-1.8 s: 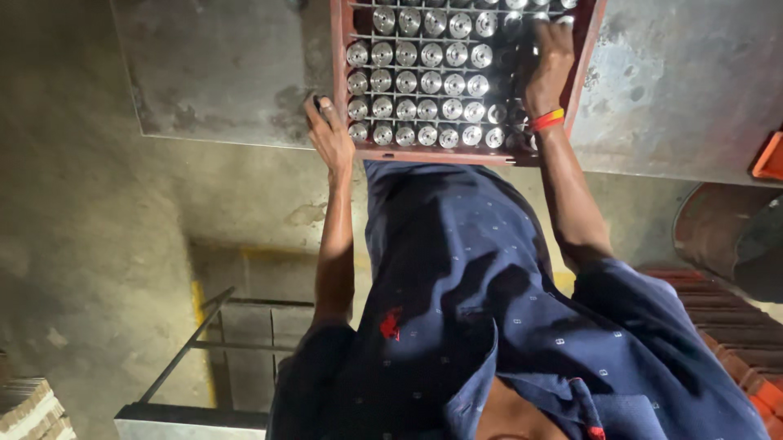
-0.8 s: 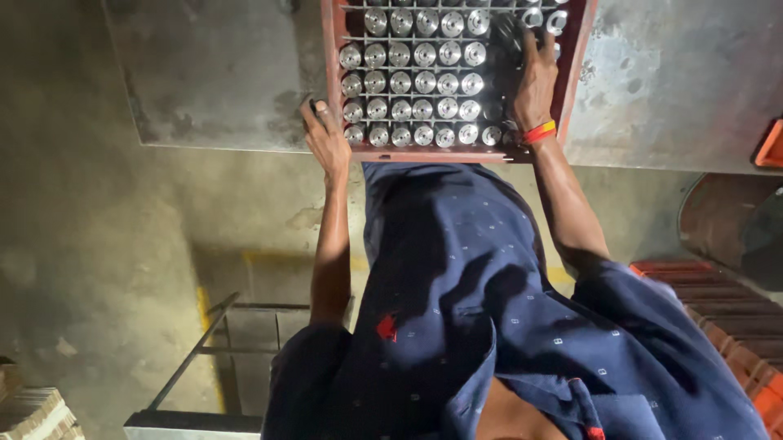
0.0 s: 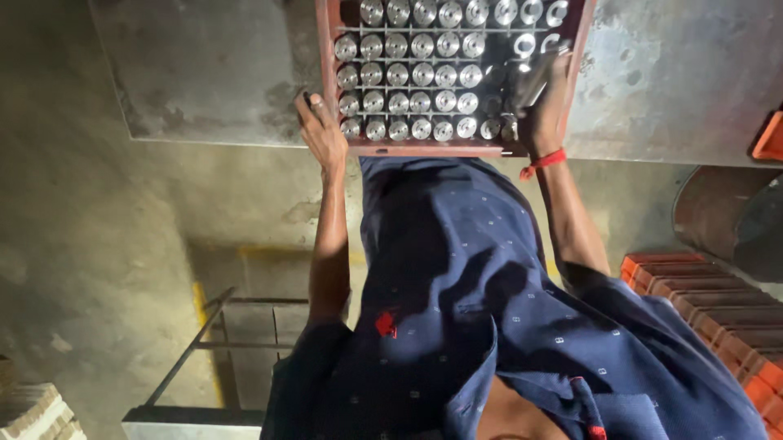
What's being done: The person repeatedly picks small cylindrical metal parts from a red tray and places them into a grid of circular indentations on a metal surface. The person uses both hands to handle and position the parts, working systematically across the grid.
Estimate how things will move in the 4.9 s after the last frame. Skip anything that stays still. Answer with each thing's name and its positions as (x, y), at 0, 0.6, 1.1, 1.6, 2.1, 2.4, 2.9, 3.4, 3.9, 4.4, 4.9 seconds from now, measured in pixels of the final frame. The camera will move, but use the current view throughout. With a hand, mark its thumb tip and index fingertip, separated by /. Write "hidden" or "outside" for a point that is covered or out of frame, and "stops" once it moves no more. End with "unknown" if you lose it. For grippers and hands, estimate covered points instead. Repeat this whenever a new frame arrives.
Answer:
shiny metal cylinder: (536, 81) (506, 44) stops
shiny metal cylinder: hidden hidden (547, 99) (499, 103) (498, 94) (496, 87) (494, 76) stops
shiny metal cylinder: hidden hidden hidden hidden (557, 115) (503, 120) (490, 103) stops
shiny metal cylinder: (531, 11) (531, 11) (531, 11) (531, 11) (531, 11) (531, 11) (531, 11) (531, 11) outside (557, 26) (570, 44)
right hand: (537, 51)/(545, 40) (501, 78)/(507, 45) (585, 83)/(547, 76) (501, 128)/(509, 101) (614, 97)/(595, 83) (501, 144)/(520, 117) (536, 39)/outside unknown

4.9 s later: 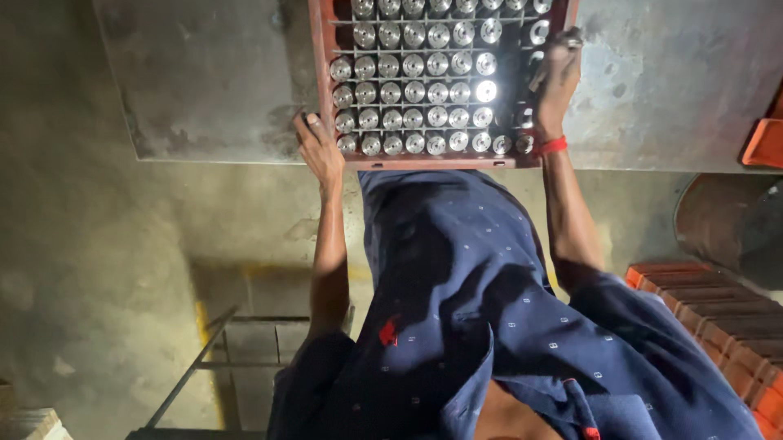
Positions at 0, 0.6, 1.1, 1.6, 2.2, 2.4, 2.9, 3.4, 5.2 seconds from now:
shiny metal cylinder: (553, 61) (525, 52) (512, 32) stops
shiny metal cylinder: hidden hidden hidden (545, 69) (508, 65) stops
shiny metal cylinder: (502, 95) (502, 95) (502, 95) (502, 95) (531, 103) (538, 105) (551, 108) (504, 88) (504, 88)
right hand: (565, 32)/(557, 23) (523, 72)/(536, 41) (529, 36)/(550, 13) (571, 56)/(600, 31) (523, 106)/(528, 81) (514, 99)/(523, 63) (561, 98)/(549, 92) (507, 137)/(515, 117) unknown

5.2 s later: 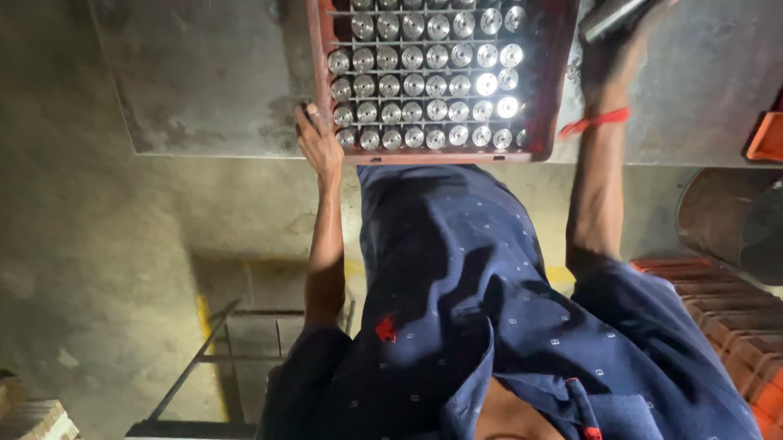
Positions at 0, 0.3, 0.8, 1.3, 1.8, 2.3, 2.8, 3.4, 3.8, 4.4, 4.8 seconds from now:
shiny metal cylinder: hidden hidden hidden (611, 34) (548, 35) (541, 22) stops
shiny metal cylinder: (536, 55) (536, 55) (536, 55) (536, 55) (552, 58) (570, 63) (590, 67) (536, 54) stops
shiny metal cylinder: (531, 84) (531, 84) (531, 84) (531, 84) (531, 84) (531, 84) (531, 84) (541, 86) (550, 88) (536, 82) (537, 75)

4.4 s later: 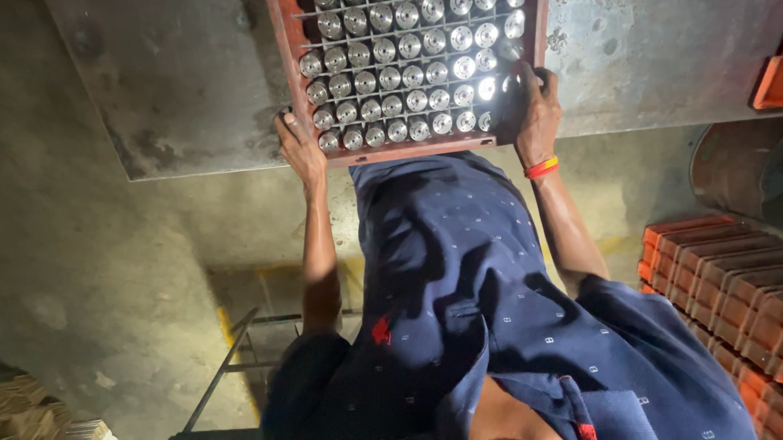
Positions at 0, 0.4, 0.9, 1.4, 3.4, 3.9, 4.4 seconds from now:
shiny metal cylinder: hidden hidden (537, 106) (512, 75) (512, 75) (512, 75) hidden
left hand: (288, 112)/(285, 106) (288, 110)/(285, 105) (288, 114)/(285, 109) (293, 119)/(290, 116) (282, 155)/(268, 148) (295, 159)/(286, 151) (350, 91)/(375, 71)
right hand: (528, 98)/(525, 63) (520, 90)/(516, 75) (535, 109)/(537, 93) (510, 119)/(516, 93) unknown

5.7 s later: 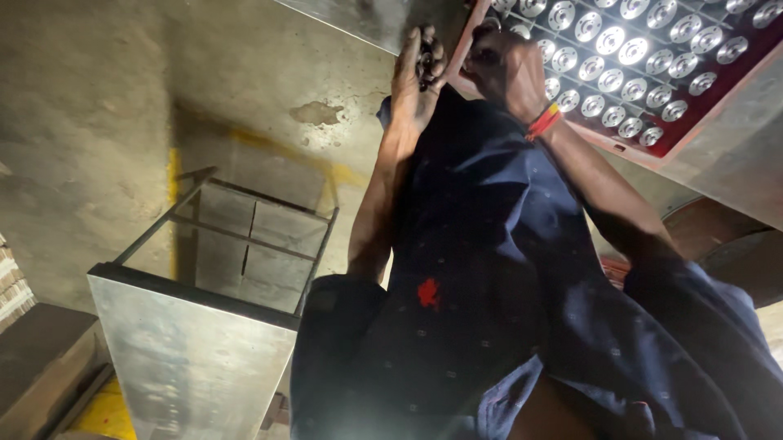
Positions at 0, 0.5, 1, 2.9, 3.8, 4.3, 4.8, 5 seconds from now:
handful of small metal rings: (426, 64) (467, 71) (441, 62) (457, 60) (448, 73) (448, 75) (463, 93) (464, 88)
left hand: (414, 28)/(434, 25) (468, 40)/(479, 30) (438, 31)/(452, 26) (459, 26)/(476, 15) (448, 56)/(464, 49) (442, 47)/(461, 46) (474, 76)/(483, 56) (470, 65)/(482, 62)
right hand: (469, 66)/(474, 55) (484, 60)/(488, 41) (493, 31)/(500, 20) outside (487, 62)/(493, 54) (497, 90)/(505, 81) (495, 82)/(494, 66) (494, 88)/(502, 77)

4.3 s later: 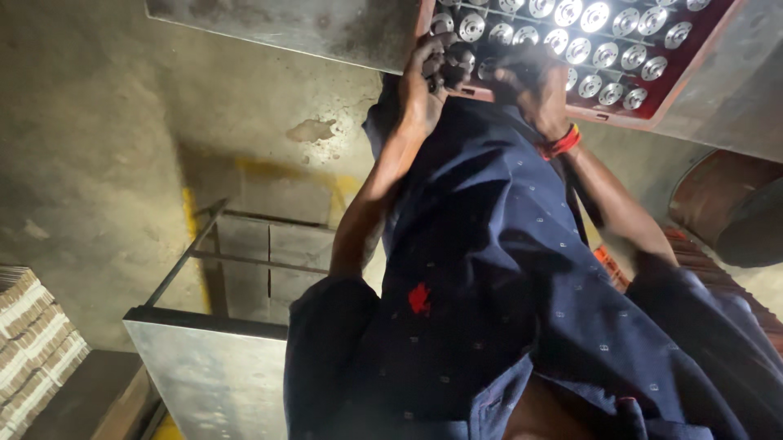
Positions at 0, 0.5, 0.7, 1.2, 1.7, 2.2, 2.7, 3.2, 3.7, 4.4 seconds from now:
handful of small metal rings: (443, 68) (461, 84) (461, 79) (443, 73) (436, 75) (454, 83) (435, 78) (457, 107) (437, 76) (450, 73)
left hand: (432, 40)/(451, 36) (469, 65)/(475, 42) (463, 54)/(475, 48) (449, 46)/(456, 46) (438, 47)/(454, 52) (466, 68)/(471, 34) (438, 50)/(454, 50) (477, 78)/(478, 97) (449, 55)/(458, 52) (449, 33)/(471, 46)
right hand: (496, 73)/(503, 63) (492, 66)/(489, 50) (492, 73)/(499, 59) (487, 69)/(500, 57) (496, 70)/(507, 58) (483, 64)/(483, 52) (486, 84)/(496, 77) (484, 86)/(482, 72) (482, 79)/(497, 72) (518, 83)/(517, 76)

